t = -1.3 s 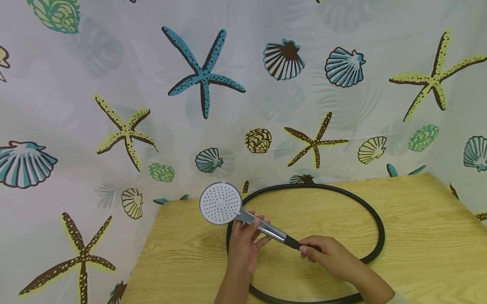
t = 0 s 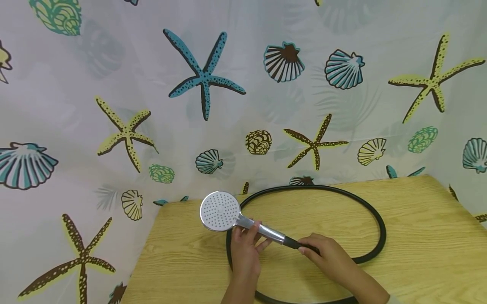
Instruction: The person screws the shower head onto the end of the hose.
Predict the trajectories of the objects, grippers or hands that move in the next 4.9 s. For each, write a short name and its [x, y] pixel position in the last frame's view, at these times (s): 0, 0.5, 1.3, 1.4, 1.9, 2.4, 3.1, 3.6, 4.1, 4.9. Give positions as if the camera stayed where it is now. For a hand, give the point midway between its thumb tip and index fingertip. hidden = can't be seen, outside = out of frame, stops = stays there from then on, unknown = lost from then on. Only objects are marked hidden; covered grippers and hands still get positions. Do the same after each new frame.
chrome shower head: [235, 219] [238, 221] [239, 224] [240, 224] [242, 227] [242, 230] [244, 233] stops
left hand: [241, 213] [243, 217] [242, 219] [242, 220] [243, 223] [244, 226] [244, 228] stops
right hand: [279, 238] [280, 239] [280, 240] [280, 241] [282, 241] [284, 243] [283, 245] [284, 245] [284, 246] [286, 251]

